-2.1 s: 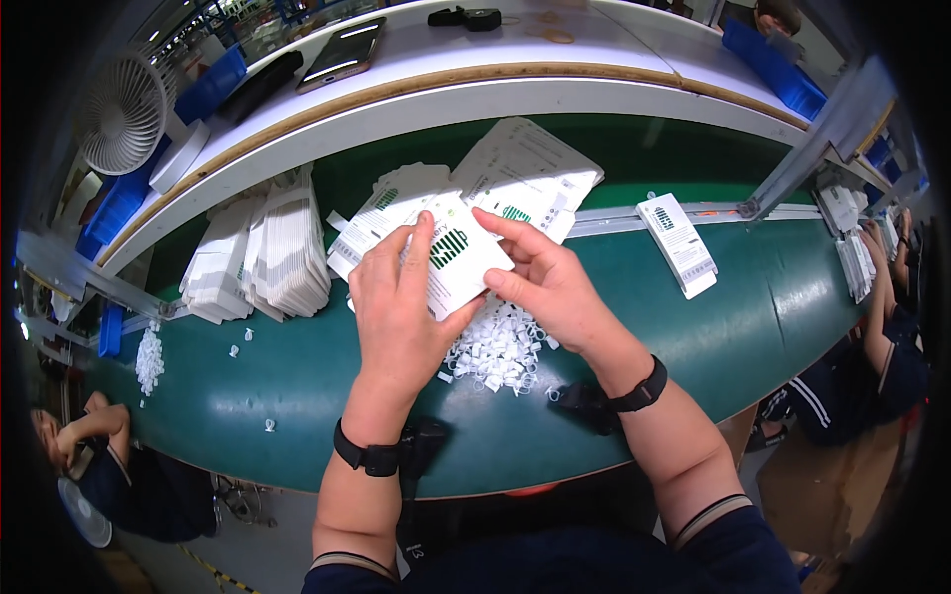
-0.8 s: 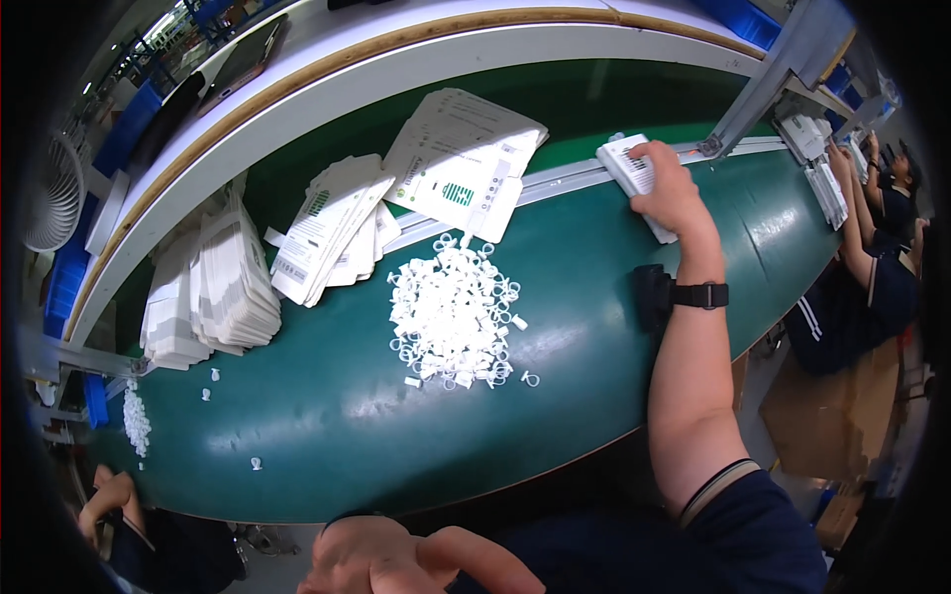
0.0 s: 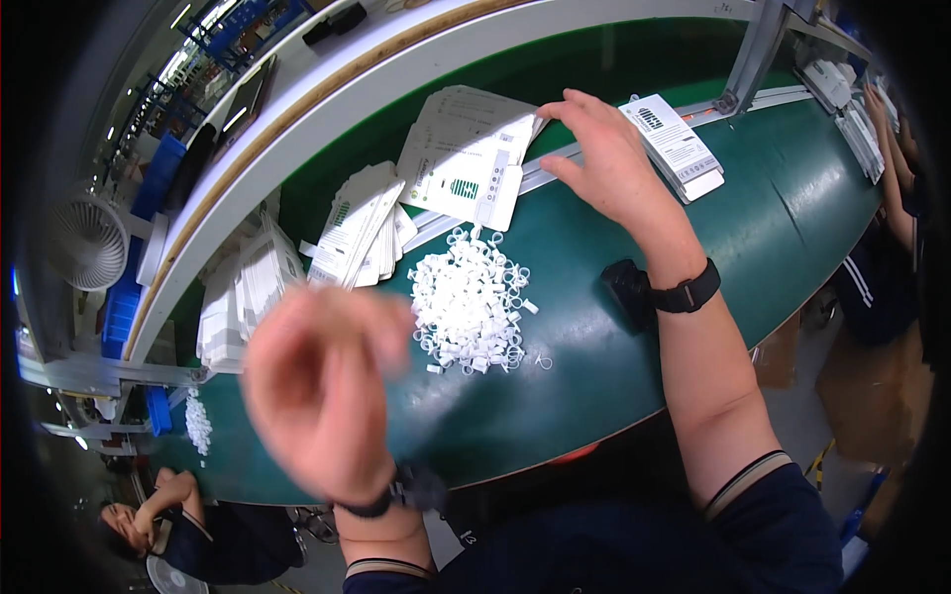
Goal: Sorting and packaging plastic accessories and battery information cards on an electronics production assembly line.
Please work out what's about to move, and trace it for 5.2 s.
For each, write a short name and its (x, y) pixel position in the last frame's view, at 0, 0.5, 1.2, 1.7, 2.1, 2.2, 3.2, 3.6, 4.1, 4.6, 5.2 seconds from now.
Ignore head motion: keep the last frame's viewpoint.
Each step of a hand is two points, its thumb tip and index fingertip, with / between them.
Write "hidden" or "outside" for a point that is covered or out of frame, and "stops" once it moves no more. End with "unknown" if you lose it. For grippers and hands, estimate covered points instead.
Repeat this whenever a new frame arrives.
white battery packaging box: (354, 233) (353, 240) (353, 241) (435, 296) (485, 311) (485, 313) (430, 341) (432, 334) (448, 324) (424, 334) (441, 389)
left hand: (306, 384)/(289, 308) (365, 291)/(342, 251) (350, 291)/(338, 262) (416, 311)/(463, 307) (365, 287)/(405, 244) (377, 285)/(411, 249) (337, 282)/(364, 260) (338, 281)/(364, 256) (353, 277)/(372, 252) (352, 280)/(375, 259) (406, 310)/(434, 300)
right hand: (555, 157)/(550, 111) (525, 188)/(513, 142) (501, 213)/(485, 176) (456, 237)/(422, 171) (465, 269)/(421, 203) (465, 276)/(418, 214) (508, 222)/(502, 214) (512, 243)/(495, 234) (528, 222)/(522, 214) (505, 246)/(508, 240) (500, 249)/(502, 239)

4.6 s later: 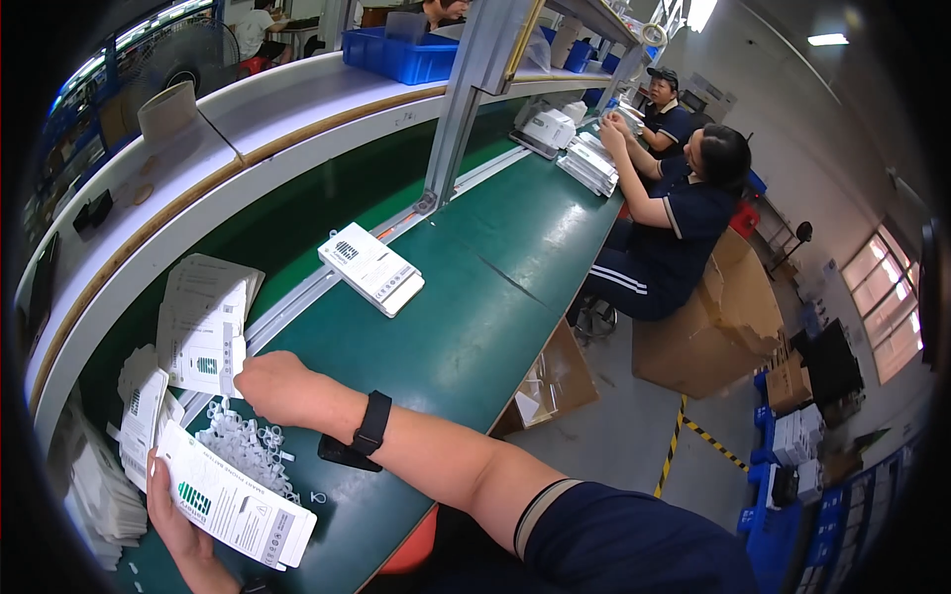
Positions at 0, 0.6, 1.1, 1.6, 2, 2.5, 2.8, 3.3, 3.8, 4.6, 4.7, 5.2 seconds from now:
white battery packaging box: (232, 496) (263, 540) (337, 522) (327, 507) (294, 477) (277, 445) (268, 443) (264, 441) (261, 446) (244, 463) (244, 462) (226, 447)
left hand: (154, 459)/(166, 436) (199, 479)/(218, 464) (290, 478)/(304, 478) (268, 465)/(283, 462) (213, 460)/(226, 444) (232, 448)/(232, 430) (245, 452)/(227, 426) (213, 456)/(218, 424) (225, 455)/(220, 448) (180, 458)/(194, 436) (179, 458)/(193, 438) (163, 462)/(181, 416)
right hand: (263, 400)/(263, 394) (259, 404)/(258, 395) (259, 406)/(257, 396) (259, 399)/(257, 392) (245, 352)/(239, 342) (224, 412)/(222, 405) (227, 425)/(228, 419) (228, 421)/(226, 416) (221, 427)/(211, 417) (214, 434)/(218, 430) (214, 435)/(217, 430) (199, 398)/(193, 388)

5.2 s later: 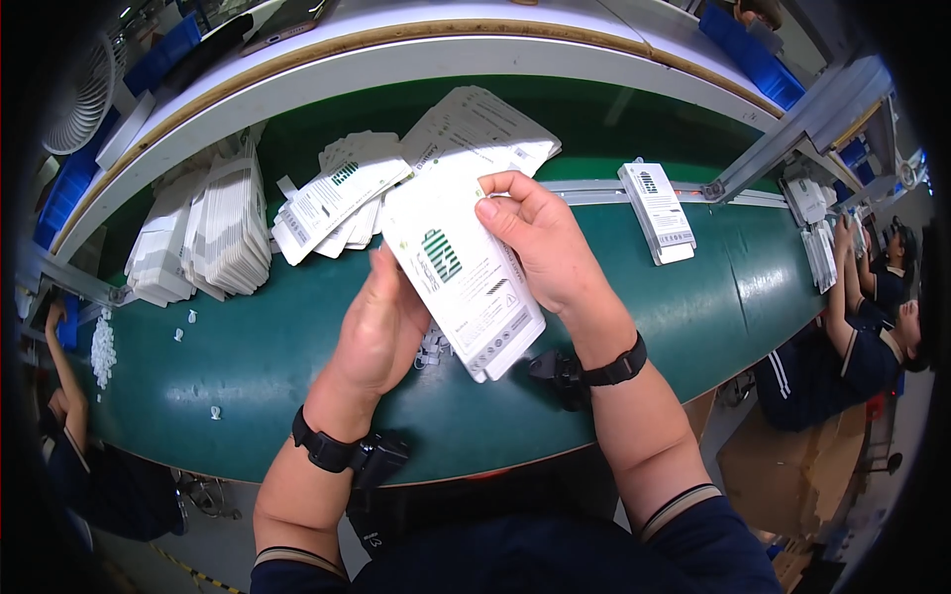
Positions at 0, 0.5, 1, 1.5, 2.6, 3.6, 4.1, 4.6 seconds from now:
white battery packaging box: (462, 272) (449, 272) (451, 283) (463, 286) (467, 284) (447, 368) (434, 343) (438, 244)
left hand: (374, 242)/(422, 213) (370, 273)/(478, 243) (416, 279)/(474, 247) (454, 313)/(486, 252) (416, 260)/(393, 225) (408, 271)/(413, 212) (416, 293)/(397, 185) (427, 300)/(417, 202)
right hand: (471, 210)/(461, 197) (474, 214)/(461, 167) (462, 217)/(471, 198) (506, 173)/(502, 192) (468, 218)/(473, 194) (452, 258)/(459, 260) (469, 263)/(460, 228) (490, 200)/(484, 181)

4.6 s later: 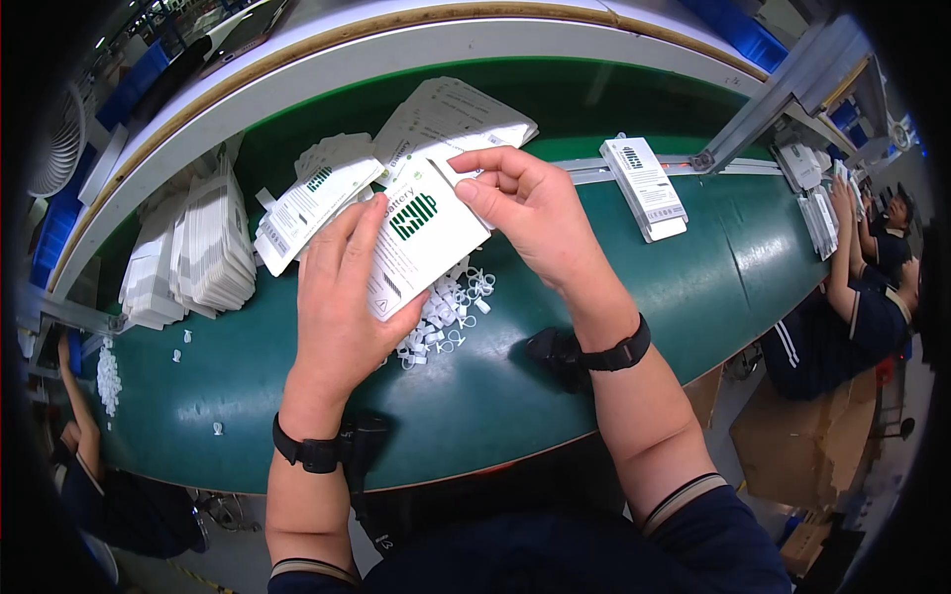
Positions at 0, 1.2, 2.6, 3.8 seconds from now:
white battery packaging box: (412, 242) (422, 249) (406, 201) (661, 182)
left hand: (408, 300)/(385, 202) (420, 301)/(406, 213) (330, 247)/(290, 205) (324, 253)/(302, 219)
right hand: (459, 192)/(453, 173) (468, 194)/(472, 192) (378, 296)/(386, 190) (574, 156)/(593, 126)

